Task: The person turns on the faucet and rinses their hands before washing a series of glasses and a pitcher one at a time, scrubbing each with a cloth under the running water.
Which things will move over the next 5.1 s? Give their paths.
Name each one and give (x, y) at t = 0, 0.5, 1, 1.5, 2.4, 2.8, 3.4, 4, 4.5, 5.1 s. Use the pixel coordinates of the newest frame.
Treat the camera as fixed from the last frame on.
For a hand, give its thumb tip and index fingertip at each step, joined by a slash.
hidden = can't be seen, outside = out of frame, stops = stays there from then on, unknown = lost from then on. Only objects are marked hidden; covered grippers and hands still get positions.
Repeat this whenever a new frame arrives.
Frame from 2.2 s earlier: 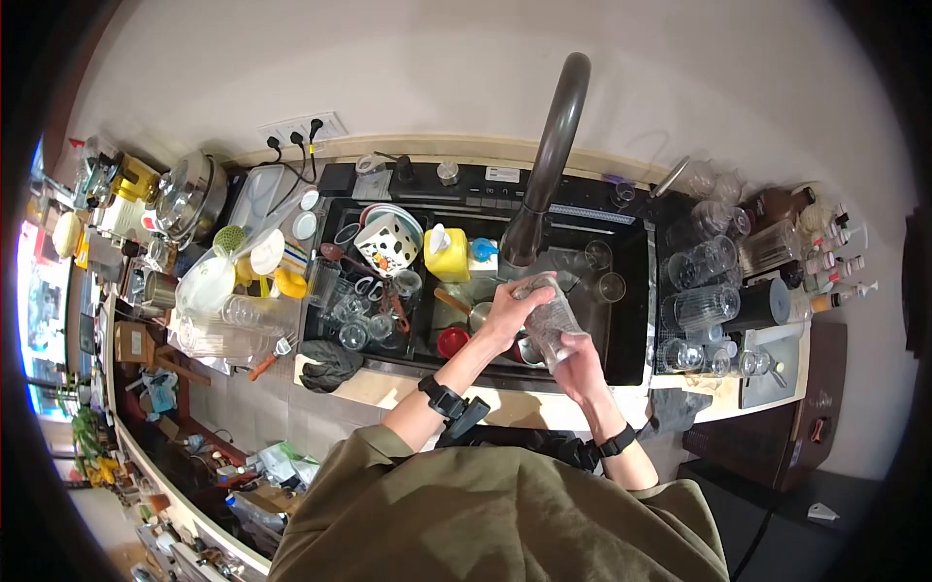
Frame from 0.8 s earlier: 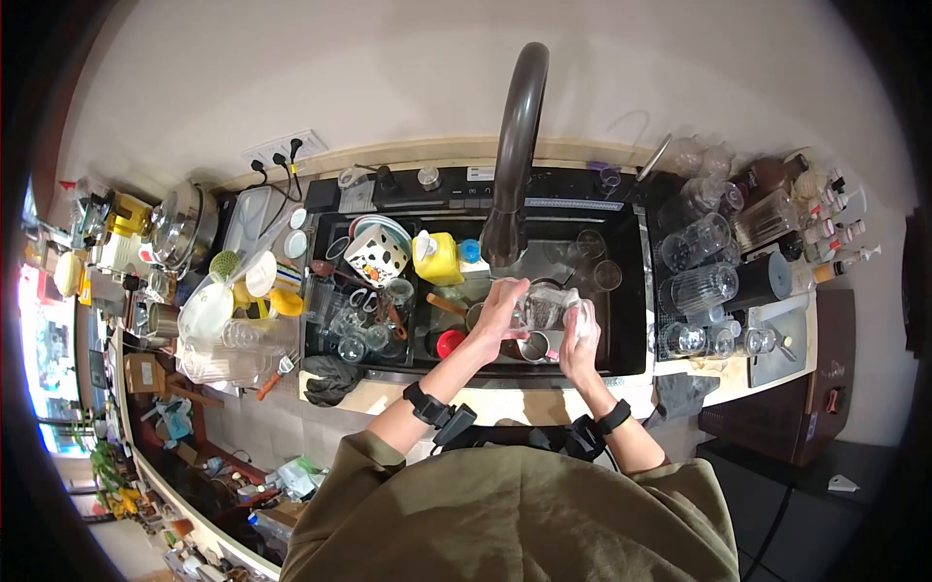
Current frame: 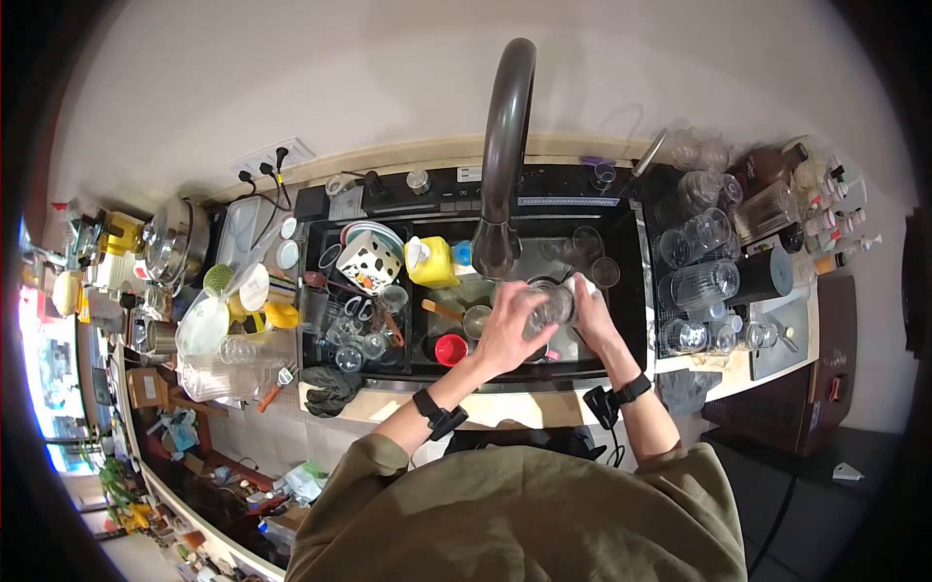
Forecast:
ribbed clear glass: (549, 307) (540, 297) (537, 314) (556, 300) (542, 258) stops
clear drinking glass: (601, 272) (601, 272) (601, 272) (601, 272) (601, 272) (601, 272) (589, 278) (588, 299) (597, 316) (622, 306)
soapy gray dishcloth: (581, 288) (582, 288) (575, 284) (568, 296) (607, 293) (613, 287) (605, 293) (595, 335) (613, 358) (620, 353)
left hand: (552, 324)/(537, 290) (531, 289)/(515, 277) (539, 345)/(543, 313) (565, 325)/(554, 280) (550, 270)/(536, 244) (542, 271)/(536, 240) (562, 307)/(557, 281) (580, 317)/(590, 276) (581, 339)/(588, 307) (564, 348)/(573, 310)
right hand: (580, 275)/(562, 294) (577, 274)/(565, 282) (567, 274)/(557, 294) (559, 291)/(560, 288) (597, 295)/(605, 282) (598, 287)/(604, 289) (588, 296)/(598, 294) (586, 301)/(599, 302) (600, 328)/(616, 328) (611, 318)/(629, 323)

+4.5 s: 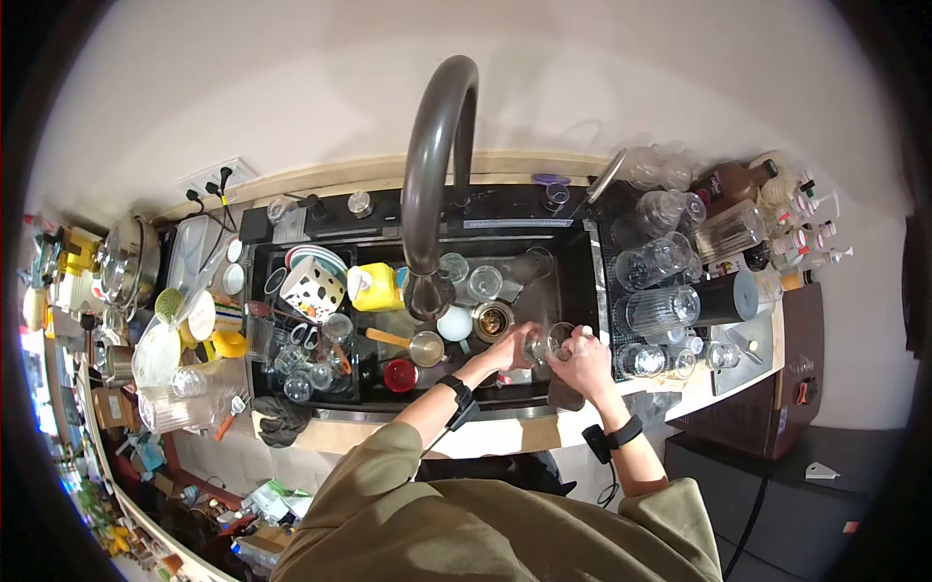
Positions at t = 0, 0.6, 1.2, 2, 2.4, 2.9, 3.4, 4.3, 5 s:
clear drinking glass: (548, 343) (574, 335) (498, 325) (483, 332) (471, 355) (469, 360) (474, 344) (482, 360) (485, 351)
soapy gray dishcloth: (565, 387) (572, 382) (510, 368) (492, 347) (485, 367) (483, 372) (489, 364) (508, 345) (508, 340)
left hand: (533, 365)/(539, 331) (516, 371)/(525, 332) (485, 301)/(502, 307) (479, 305)/(481, 302) (467, 324)/(470, 316) (464, 330)/(473, 320) (475, 327)/(480, 331) (491, 360)/(488, 346) (492, 378)/(482, 355)
right hand: (550, 357)/(568, 356) (562, 347)/(582, 351) (513, 332)/(521, 330) (489, 360)/(490, 343) (495, 339)/(476, 332) (508, 330)/(470, 325) (468, 360)/(460, 350) (511, 316)/(496, 339) (491, 331)/(499, 330)

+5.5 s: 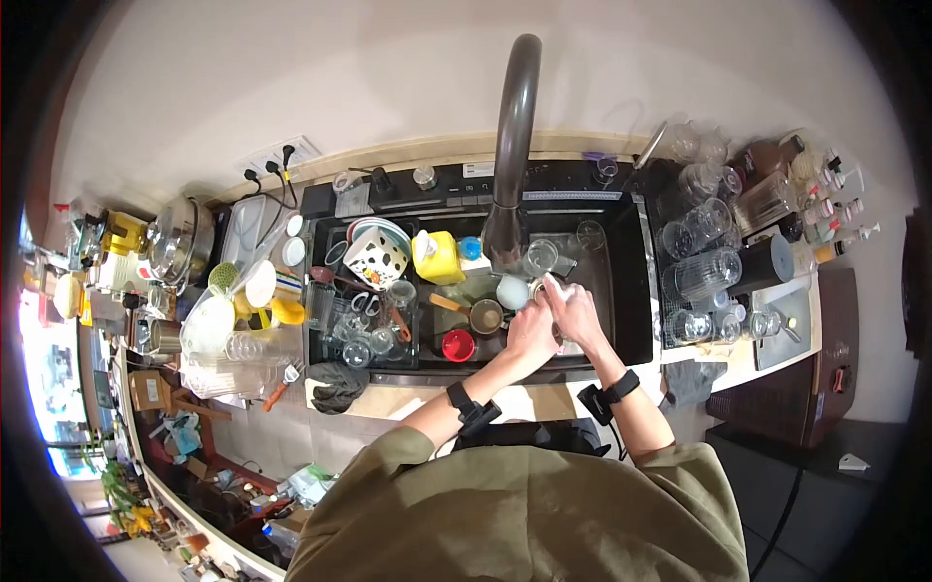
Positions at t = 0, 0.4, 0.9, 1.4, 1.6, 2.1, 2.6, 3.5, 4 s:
clear drinking glass: (548, 300) (592, 293) (571, 295) (578, 295) (580, 293) (563, 299) (568, 300) (560, 286) (556, 293)
left hand: (553, 332)/(541, 303) (545, 277)/(560, 288) (546, 264)/(543, 267) (565, 278)/(553, 271) (568, 279)/(565, 286) (543, 286)/(561, 287) (560, 289)/(567, 292) (540, 270)/(560, 274) (558, 274)/(562, 282)
right hand: (547, 280)/(558, 301) (606, 285)/(605, 275) (588, 287)/(593, 265) (598, 285)/(578, 278) (601, 281)/(579, 277) (559, 310)/(576, 287) (595, 280)/(564, 280) (552, 294)/(561, 266) (570, 269)/(553, 272)

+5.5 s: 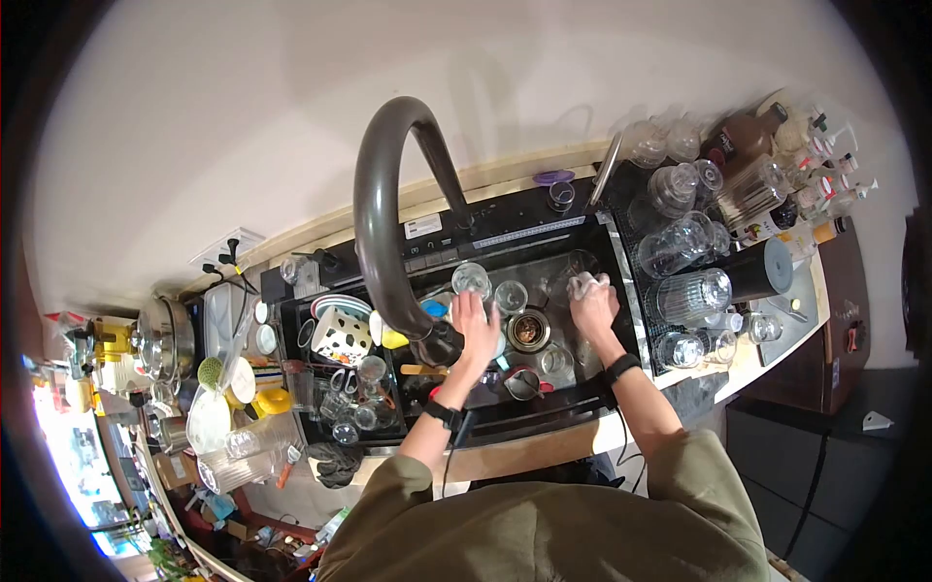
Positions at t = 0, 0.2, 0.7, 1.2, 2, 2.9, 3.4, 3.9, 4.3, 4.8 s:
tall clear glass: (571, 274) (569, 289) (551, 365) (536, 346) (532, 384) (525, 379) (536, 376) (533, 386) (536, 391) (514, 394)
soapy gray dishcloth: (585, 285) (599, 308) (599, 384) (576, 361) (543, 400) (535, 408) (567, 397) (578, 410) (552, 422) (552, 413)
left hand: (496, 305)/(485, 297) (523, 314)/(531, 329) (520, 326)/(496, 313) (525, 322)/(502, 307) (536, 330)/(535, 326) (536, 339)/(531, 329) (535, 351)/(540, 328) (536, 362)/(544, 326) (550, 360)/(547, 335) (517, 369)/(528, 327)
right hand: (576, 283)/(582, 281) (584, 304)/(589, 301) (591, 386)/(602, 370) (585, 364)/(585, 370) (549, 420)/(534, 394) (507, 403)/(510, 372) (561, 392)/(543, 362) (566, 399)/(537, 372) (522, 425)/(522, 381) (544, 408)/(521, 373)

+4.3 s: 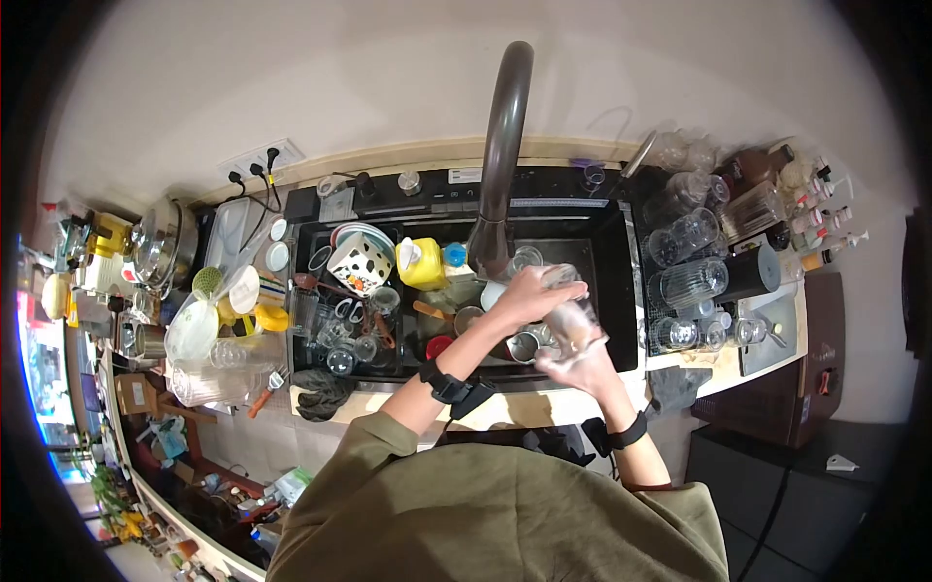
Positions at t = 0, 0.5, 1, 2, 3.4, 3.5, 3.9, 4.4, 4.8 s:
tall clear glass: (569, 311) (550, 310) (545, 320) (565, 324) (554, 305) (553, 304) (548, 308) (545, 320) (534, 339)
soapy gray dishcloth: (572, 354) (571, 348) (570, 350) (598, 319) (585, 319) (584, 313) (587, 304) (582, 325) (549, 367)
left hand: (578, 295)/(573, 278) (551, 295)/(562, 264) (552, 297)/(556, 284) (570, 341)/(575, 308) (542, 280)/(535, 277) (542, 286)/(533, 278) (549, 327)/(549, 294) (534, 301)/(532, 286) (534, 306)/(537, 299)
right hand: (544, 353)/(550, 311) (566, 340)/(546, 307) (568, 338)/(553, 327) (597, 303)/(589, 301) (579, 309)/(582, 299) (578, 305)/(578, 298) (590, 287)/(573, 295) (578, 324)/(567, 320) (527, 376)/(521, 347)

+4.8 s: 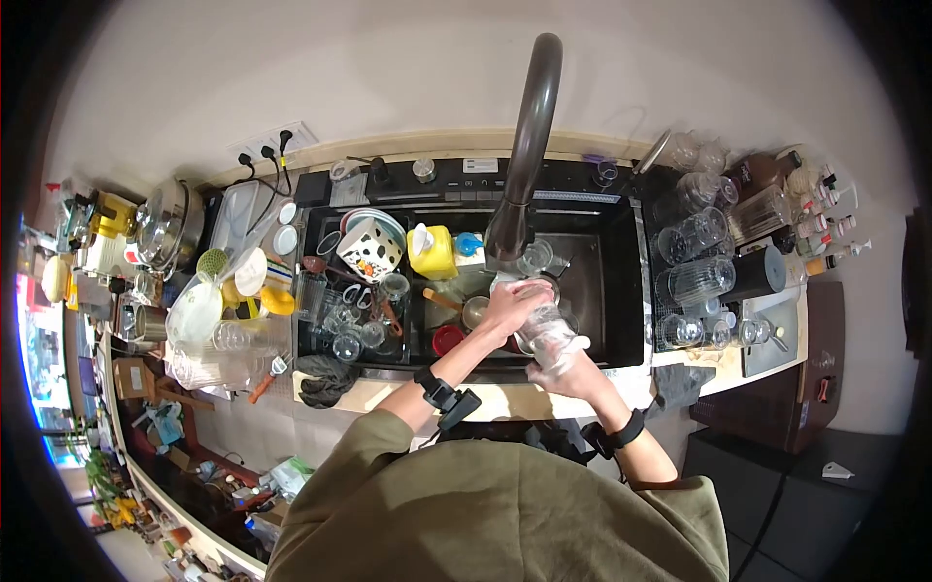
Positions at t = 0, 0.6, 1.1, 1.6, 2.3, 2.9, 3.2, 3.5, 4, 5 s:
tall clear glass: (546, 329) (551, 329) (563, 319) (558, 318) (541, 321) (542, 299) (550, 297) (565, 288) (588, 267) (582, 246)
soapy gray dishcloth: (561, 356) (561, 359) (575, 354) (576, 351) (563, 351) (614, 329) (589, 321) (604, 299) (610, 265) (579, 301)
left hand: (547, 296)/(549, 289) (563, 301)/(557, 290) (564, 300)/(571, 284) (553, 306)/(561, 278) (543, 310)/(543, 288) (533, 281)/(520, 269) (543, 283)/(526, 272) (554, 276)/(543, 263) (533, 296)/(537, 299) (517, 325)/(520, 329)
right hand: (538, 366)/(533, 336) (533, 367)/(530, 327) (559, 357)/(554, 327) (570, 338)/(560, 327) (553, 346)/(552, 332) (605, 328)/(604, 315) (572, 326)/(581, 312) (590, 306)/(594, 298) (595, 278)/(593, 272) (582, 309)/(576, 300)

